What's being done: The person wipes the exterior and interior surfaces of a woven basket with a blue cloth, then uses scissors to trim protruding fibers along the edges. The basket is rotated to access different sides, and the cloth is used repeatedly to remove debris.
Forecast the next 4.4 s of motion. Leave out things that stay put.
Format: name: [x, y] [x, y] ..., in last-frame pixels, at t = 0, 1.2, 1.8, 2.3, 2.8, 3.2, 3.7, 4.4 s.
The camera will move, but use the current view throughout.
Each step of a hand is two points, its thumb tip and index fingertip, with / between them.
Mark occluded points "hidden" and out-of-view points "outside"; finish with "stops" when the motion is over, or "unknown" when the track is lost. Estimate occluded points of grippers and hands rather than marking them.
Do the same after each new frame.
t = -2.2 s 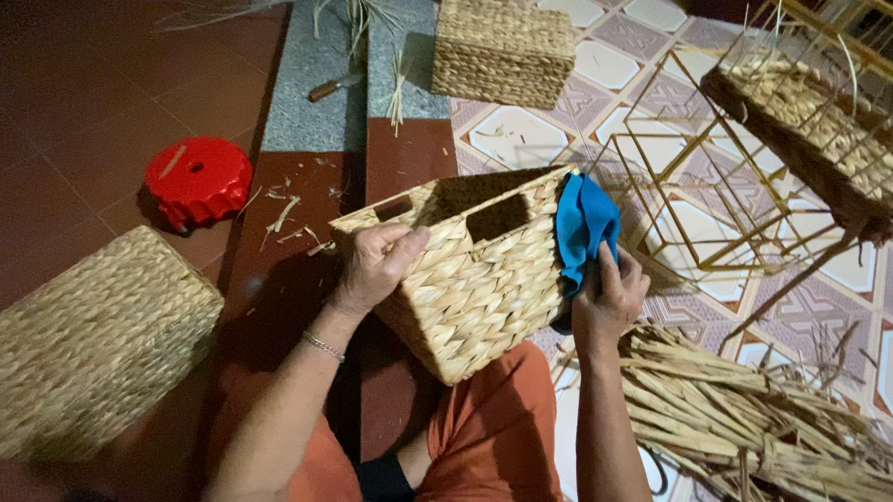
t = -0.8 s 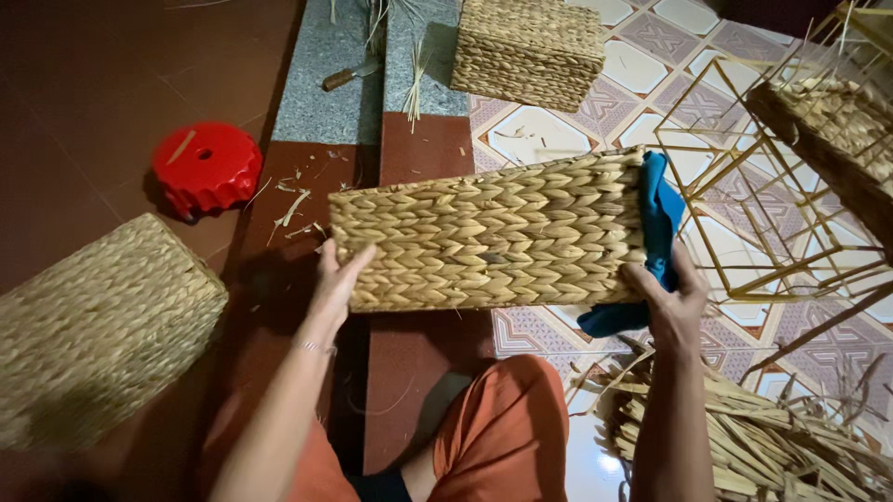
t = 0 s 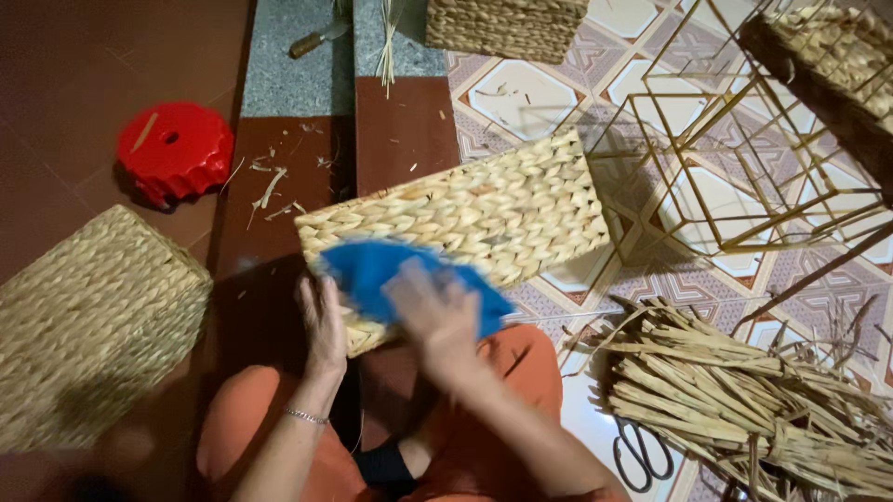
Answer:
woven basket with handle slots: [458, 230] [450, 248] [464, 255] [461, 241] [449, 230] [453, 225] [453, 241] [460, 263]
blue cloth: [405, 283] [581, 199] [435, 257] [407, 287] [576, 210] [350, 310] [579, 214] [579, 211]
left hand: [324, 276]/[307, 269] [337, 296]/[318, 269] [344, 310]/[322, 288] [331, 288]/[321, 263] [322, 279]/[307, 262] [306, 284]/[341, 266] [336, 298]/[323, 269] [353, 329]/[330, 309]
right hand: [422, 308]/[401, 280] [578, 231]/[596, 207] [468, 280]/[444, 253] [435, 333]/[417, 305] [585, 234]/[586, 212] [370, 386]/[353, 331] [592, 247]/[590, 223] [592, 242]/[587, 216]

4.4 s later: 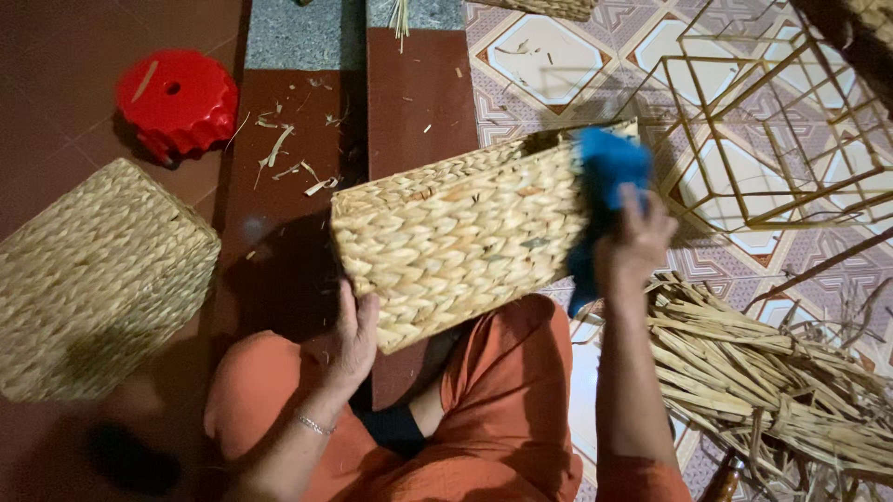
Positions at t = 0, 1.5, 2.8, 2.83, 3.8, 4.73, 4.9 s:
woven basket with handle slots: [481, 234] [476, 210] [502, 245] [501, 245] [498, 246] [482, 214] [482, 214]
blue cloth: [610, 184] [473, 242] [613, 222] [612, 220] [569, 213] [415, 259] [406, 268]
left hand: [371, 296]/[349, 275] [347, 263]/[333, 246] [437, 280]/[439, 251] [449, 272]/[452, 243] [404, 211]/[393, 224] [380, 166]/[364, 188] [379, 170]/[371, 192]
right hand: [621, 217]/[619, 190] [504, 267]/[487, 242] [590, 271]/[603, 247] [589, 271]/[603, 247] [547, 269]/[546, 234] [434, 331]/[428, 284] [445, 323]/[422, 294]

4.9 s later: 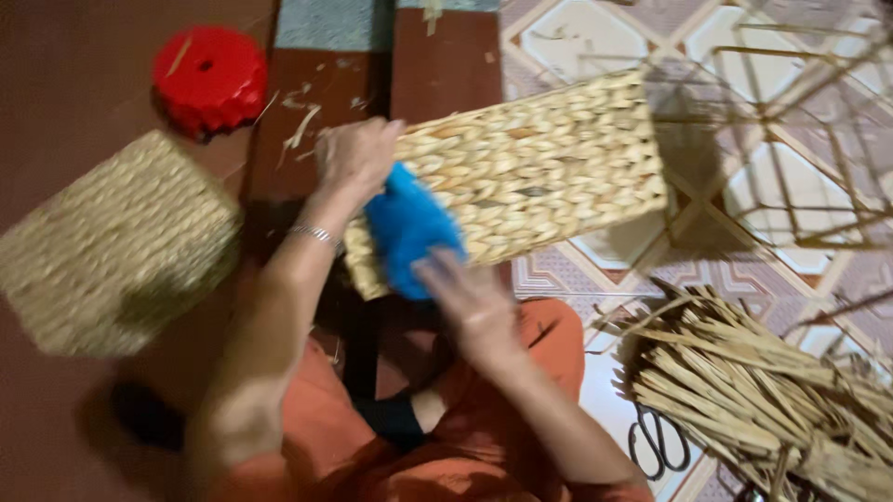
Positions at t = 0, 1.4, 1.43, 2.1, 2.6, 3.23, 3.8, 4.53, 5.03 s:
woven basket with handle slots: [502, 181] [511, 197] [510, 199] [349, 202] [318, 224] [347, 232] [316, 262] [333, 259] [340, 256]
blue cloth: [413, 234] [635, 276] [635, 281] [438, 185] [355, 257] [357, 331] [400, 154] [419, 159] [348, 213]
left hand: [395, 127]/[387, 152] [408, 148]/[388, 165] [406, 150]/[387, 168] [196, 245]/[221, 270] [213, 252]/[251, 244] [264, 277]/[276, 294] [261, 295]/[278, 309] [300, 294]/[322, 307] [309, 290]/[336, 291]
right hand: [451, 294]/[427, 262] [678, 206]/[671, 201] [682, 207]/[668, 201] [414, 310]/[417, 236] [357, 350]/[337, 316] [374, 353]/[352, 331] [399, 227]/[381, 203] [428, 178]/[412, 147] [379, 242]/[343, 221]

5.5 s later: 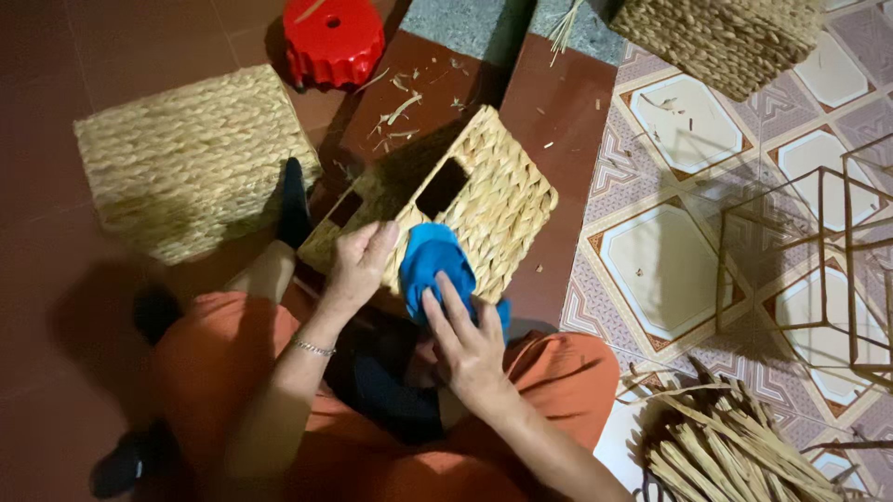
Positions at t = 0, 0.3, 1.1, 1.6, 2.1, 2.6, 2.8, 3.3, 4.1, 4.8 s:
woven basket with handle slots: [440, 223] [424, 242] [433, 218] [449, 207] [433, 210] [420, 211] [397, 209] [402, 184] [424, 206] [391, 244]
blue cloth: [438, 272] [535, 195] [537, 180] [443, 256] [479, 200] [402, 184] [487, 130] [373, 242] [406, 249] [513, 207]
left hand: [394, 231]/[394, 251] [408, 263]/[411, 269] [406, 218]/[405, 229] [396, 197]/[387, 217] [374, 179]/[379, 193] [354, 183]/[370, 198] [375, 194]/[371, 215] [326, 156]/[320, 190] [377, 188]/[370, 214] [301, 217]/[303, 225]
right hand: [450, 324]/[442, 286] [529, 226]/[535, 196] [540, 199]/[546, 167] [455, 303]/[439, 266] [475, 236]/[470, 207] [412, 212]/[400, 177] [489, 136]/[489, 97] [412, 281]/[377, 252] [437, 285]/[411, 256] [524, 178]/[527, 156]

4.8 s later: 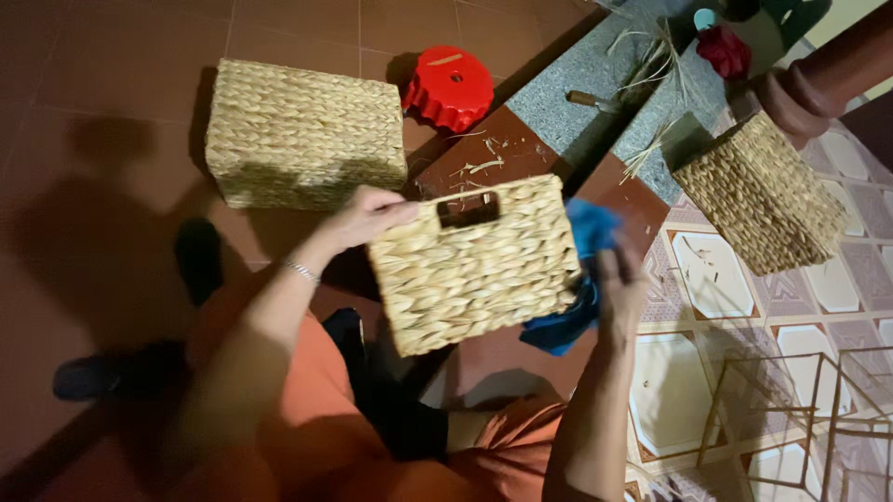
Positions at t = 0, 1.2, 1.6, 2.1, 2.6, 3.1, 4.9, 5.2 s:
woven basket with handle slots: [474, 262] [609, 263] [592, 312] [583, 316] [582, 320] [593, 299] [568, 294] [574, 298]
blue cloth: [582, 272] [566, 317] [555, 318] [659, 314] [627, 283] [505, 319] [506, 330] [580, 315]
left hand: [415, 213]/[408, 219] [487, 209]/[485, 219] [496, 245]/[482, 256] [493, 245]/[475, 263] [491, 246]/[465, 265] [493, 234]/[474, 255] [478, 223]/[467, 240] [484, 227]/[474, 242]
right hand: [602, 251]/[608, 236] [546, 361]/[568, 327] [552, 341]/[561, 314] [633, 312]/[646, 294] [619, 313]/[621, 294] [477, 344]/[482, 309] [497, 362]/[511, 337] [576, 350]/[579, 328]

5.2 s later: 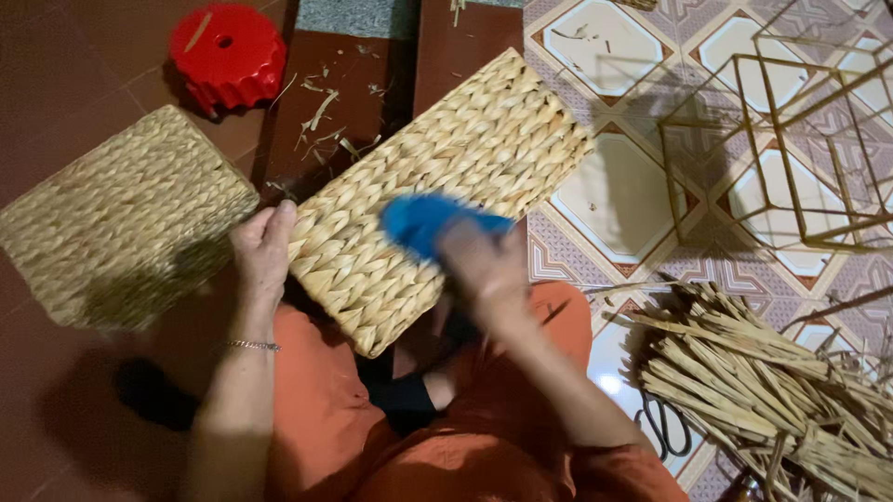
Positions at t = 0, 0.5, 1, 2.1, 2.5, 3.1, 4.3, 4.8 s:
woven basket with handle slots: [437, 199] [433, 209] [439, 202] [429, 200] [427, 202] [434, 200] [446, 216] [448, 216]
blue cloth: [435, 226] [490, 168] [455, 187] [506, 170] [588, 102] [488, 175] [415, 184] [496, 157]
left hand: [288, 207]/[298, 226] [291, 208]/[299, 231] [302, 210]/[304, 229] [293, 206]/[295, 229] [293, 208]/[298, 224] [297, 210]/[299, 227] [271, 218]/[315, 230] [295, 221]/[300, 248]
right hand: [456, 259]/[440, 241] [491, 197]/[498, 176] [470, 219]/[464, 200] [502, 240]/[503, 179] [604, 112]/[636, 75] [488, 239]/[495, 162] [439, 244]/[430, 209] [521, 192]/[501, 161]

